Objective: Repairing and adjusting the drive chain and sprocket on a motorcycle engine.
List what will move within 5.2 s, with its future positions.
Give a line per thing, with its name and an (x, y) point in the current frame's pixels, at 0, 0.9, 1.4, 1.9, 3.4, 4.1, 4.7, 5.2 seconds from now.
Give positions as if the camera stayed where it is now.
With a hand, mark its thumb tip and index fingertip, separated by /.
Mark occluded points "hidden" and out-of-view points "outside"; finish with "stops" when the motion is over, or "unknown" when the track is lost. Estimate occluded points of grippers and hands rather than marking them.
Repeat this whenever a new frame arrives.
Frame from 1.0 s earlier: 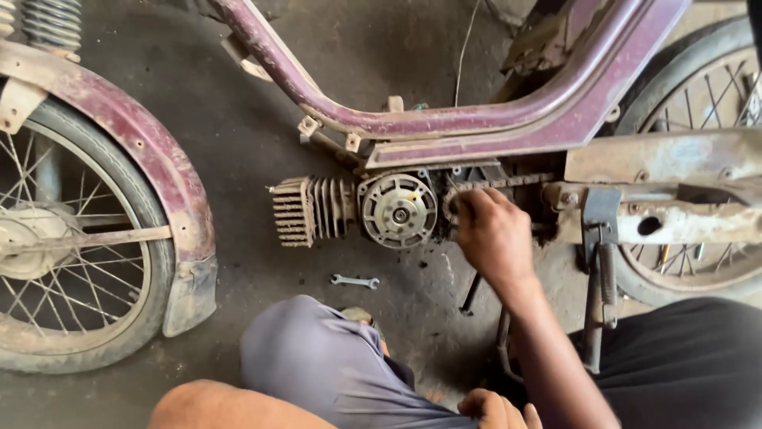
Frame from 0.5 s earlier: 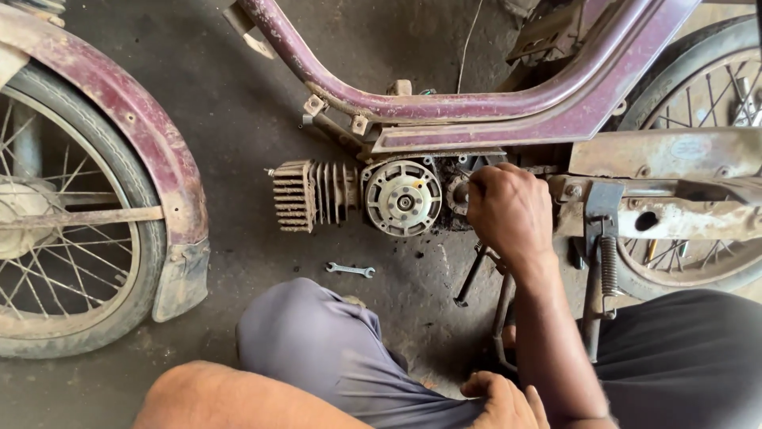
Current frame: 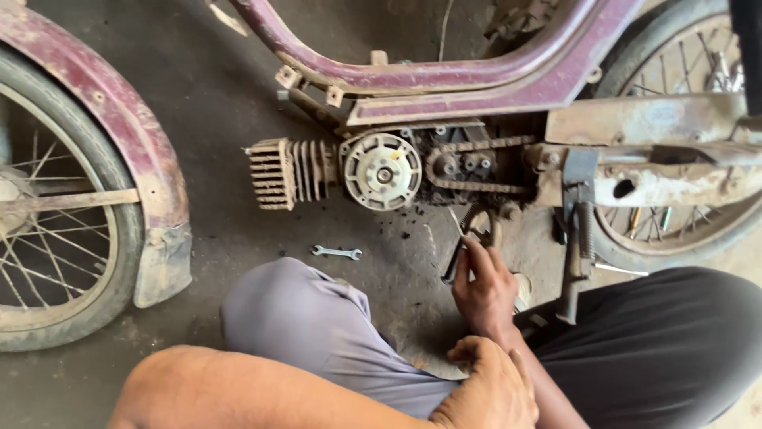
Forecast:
thin metal screwdriver: (458, 226) (461, 206) (458, 213) (454, 211) hidden hidden (462, 199) (454, 204)
left hand: (508, 390)/(504, 351) outside/(525, 408) (498, 415)/(500, 381) (501, 416)/(514, 370) (517, 403)/(519, 362) (510, 396)/(513, 363) (513, 412)/(519, 364) (515, 419)/(525, 377)
right hand: (464, 250)/(466, 237) (461, 229)/(465, 215) (466, 238)/(464, 221) (462, 242)/(459, 218) (480, 216)/(470, 212) (462, 239)/(460, 215) (465, 222)/(467, 204) (470, 227)/(460, 209)

